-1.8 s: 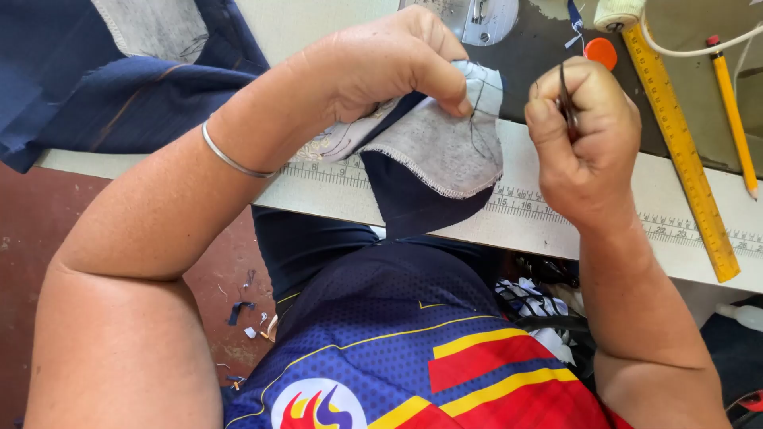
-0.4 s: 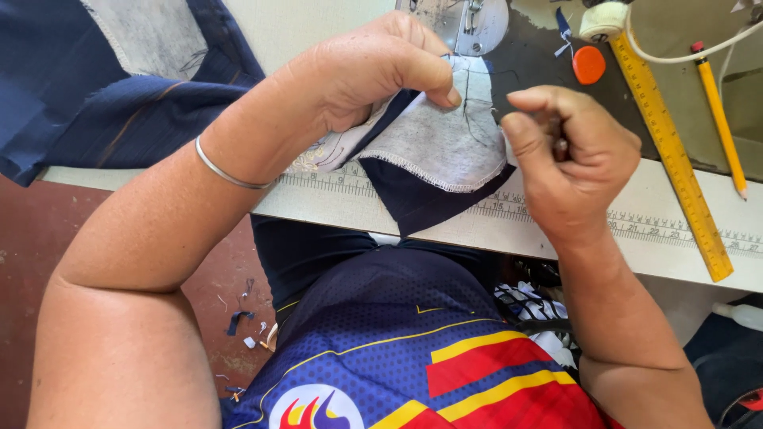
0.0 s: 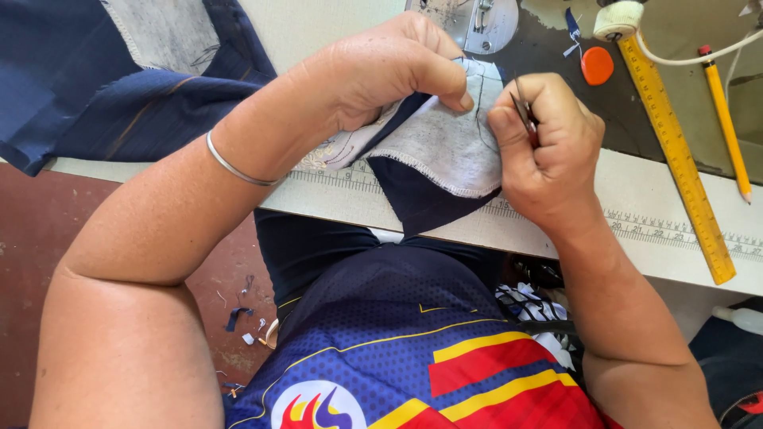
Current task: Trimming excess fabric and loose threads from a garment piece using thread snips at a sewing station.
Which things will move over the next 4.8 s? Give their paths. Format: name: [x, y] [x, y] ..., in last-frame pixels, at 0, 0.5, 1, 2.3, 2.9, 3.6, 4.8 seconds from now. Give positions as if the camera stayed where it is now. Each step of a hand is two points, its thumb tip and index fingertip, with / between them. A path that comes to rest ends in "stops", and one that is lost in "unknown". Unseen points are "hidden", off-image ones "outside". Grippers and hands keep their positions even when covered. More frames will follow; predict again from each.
red-handled thread snips: [526, 117] [546, 144] [521, 135] [528, 133] [520, 139] stops
left hand: [465, 107]/[439, 102] [458, 99]/[433, 92] [464, 108]/[445, 105] [462, 106]/[448, 106] [464, 111]/[446, 111] [460, 114]/[451, 114] [460, 121]/[454, 123]
right hand: [498, 104]/[506, 120] [522, 160]/[541, 110] [507, 145]/[527, 119] [509, 149]/[536, 118] [503, 155]/[528, 124] [498, 153]/[517, 127] [501, 159]/[522, 128]

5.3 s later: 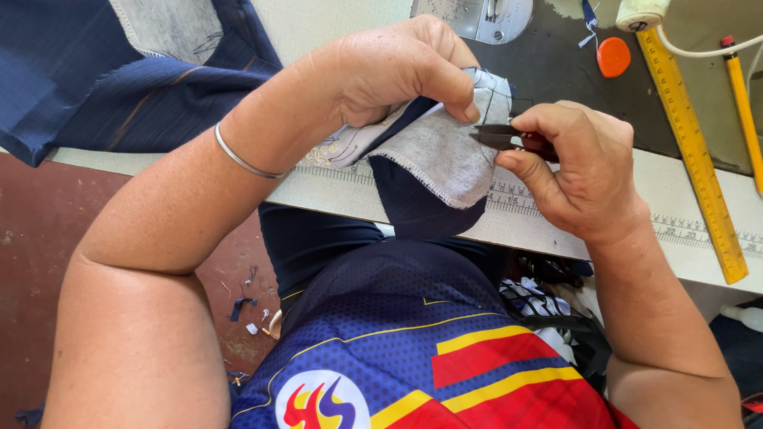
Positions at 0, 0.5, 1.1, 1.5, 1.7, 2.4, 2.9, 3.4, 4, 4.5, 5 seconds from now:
navy garment piece with grey interfacing: [215, 88] [225, 86] [281, 86] [263, 18] [244, 10] [236, 47] [259, 48] [245, 30] [229, 23] [224, 28] [224, 29]
red-handled thread snips: [517, 141] [560, 114] [565, 67] [566, 51] [553, 55] [550, 67] [554, 80] [541, 48] [491, 108] [477, 102] [475, 101]
left hand: [469, 119]/[463, 119] [473, 130]/[466, 130] [421, 169]/[433, 177] [467, 62]/[466, 46] [458, 40]/[431, 36] [406, 108]/[465, 83] [451, 128]/[479, 86] [452, 79]/[449, 73] [446, 68]/[438, 85] [439, 77]/[432, 78] [440, 77]/[428, 83]
right hand: [500, 157]/[521, 125] [517, 144]/[525, 94] [488, 90]/[517, 98] [510, 58]/[514, 104] [509, 65]/[490, 101] [485, 81]/[521, 95] [489, 72]/[523, 80] [518, 62]/[514, 92] [499, 95]/[464, 109] [485, 92]/[457, 113] [485, 96]/[455, 114]

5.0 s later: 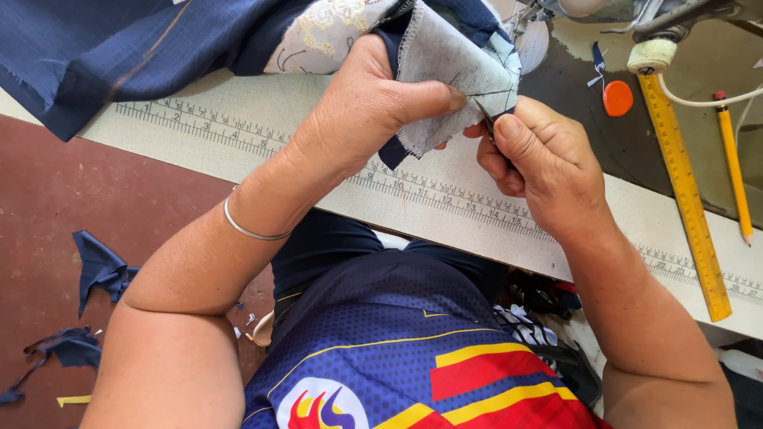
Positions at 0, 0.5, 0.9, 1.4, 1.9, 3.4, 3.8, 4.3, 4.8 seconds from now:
left hand: [463, 98]/[452, 102] [460, 100]/[453, 101] [464, 91]/[451, 95] [464, 94]/[459, 98] [463, 93]/[461, 98] [467, 90]/[463, 89] [461, 95]/[453, 92] stops

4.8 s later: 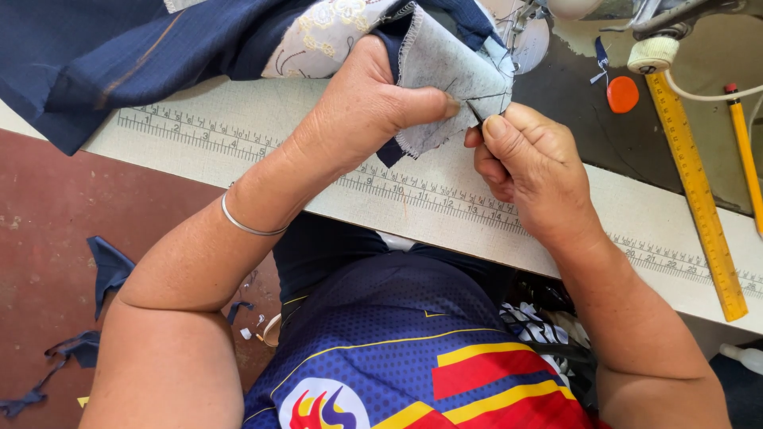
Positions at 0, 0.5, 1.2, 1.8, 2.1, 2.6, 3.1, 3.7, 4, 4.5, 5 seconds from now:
navy garment piece with grey interfacing: [274, 36] [277, 35] [279, 34] [276, 30] [281, 28] [270, 38] [295, 62] [302, 60] [285, 54] [276, 55] [269, 55]
red-handled thread snips: [479, 122] [476, 121] [477, 123] [474, 121] [475, 120] [528, 133] [539, 104] [542, 116] [542, 136] [478, 147] [470, 141]
left hand: [455, 104]/[447, 97] [456, 105]/[448, 97] [453, 103]/[451, 95] [458, 102]/[470, 71] [459, 102]/[433, 104] [459, 120]/[465, 87] [467, 138]/[469, 120] [462, 148]/[479, 125] [455, 129]/[453, 95] [451, 129]/[460, 84] [450, 128]/[448, 97]
right hand: [490, 121]/[471, 144] [488, 119]/[471, 146] [486, 120]/[468, 147] [485, 119]/[477, 154] [485, 119]/[477, 154] [506, 146]/[499, 134] [486, 113]/[519, 123] [494, 108]/[514, 121] [559, 112]/[520, 111] [486, 149]/[469, 161] [474, 141]/[462, 164]

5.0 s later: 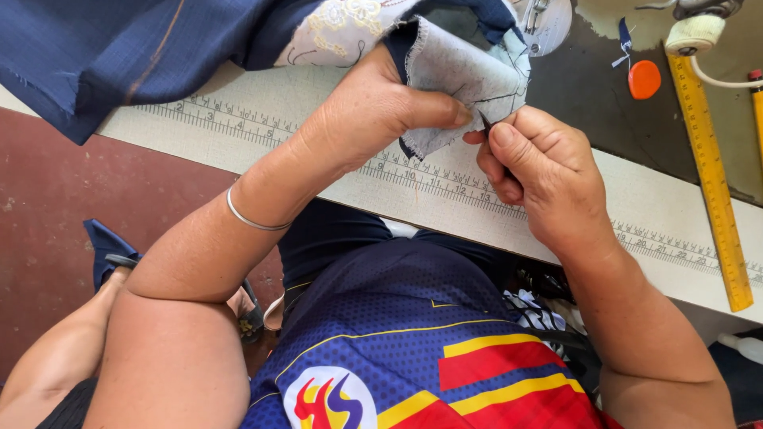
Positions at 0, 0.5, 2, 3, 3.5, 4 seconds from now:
red-handled thread snips: [488, 127] [482, 123] [476, 123] [474, 120] stops
left hand: [468, 113]/[467, 80] [463, 114]/[468, 75] [460, 113]/[469, 74] [461, 110]/[455, 86] [464, 106]/[458, 77] [464, 105]/[471, 63]
right hand: [492, 127]/[477, 151] [486, 125]/[494, 157] [482, 125]/[505, 159] [479, 117]/[472, 143] stops

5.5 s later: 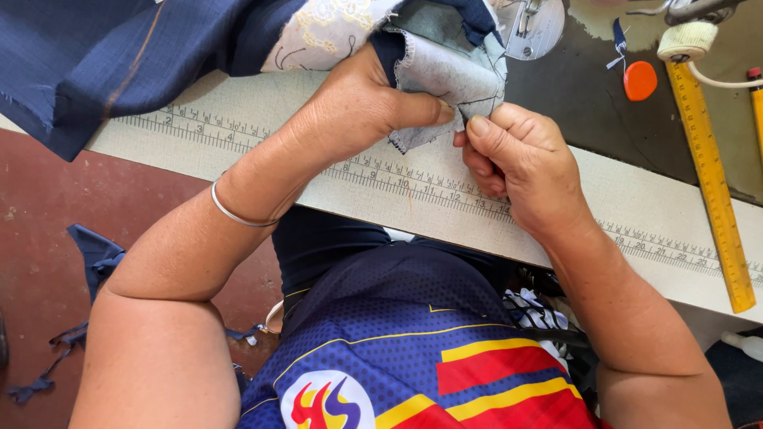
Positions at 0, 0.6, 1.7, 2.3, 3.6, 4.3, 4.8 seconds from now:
navy garment piece with grey interfacing: [272, 33] [261, 23] [269, 147] [230, 179] [442, 217] [469, 174] [462, 188]
red-handled thread snips: [465, 120] [554, 146] hidden [643, 205] [643, 205] [643, 205] hidden
left hand: [452, 110]/[458, 74] [450, 111]/[459, 64] [509, 207]/[524, 188] [484, 139]/[534, 110] [469, 188]/[475, 166] [478, 236]/[493, 203] [479, 245]/[495, 219]
right hand: [472, 121]/[463, 146] [529, 152]/[541, 134] [591, 167]/[574, 139] [543, 164]/[585, 137] [549, 108]/[559, 58] [554, 134]/[559, 160] [519, 163]/[535, 188]

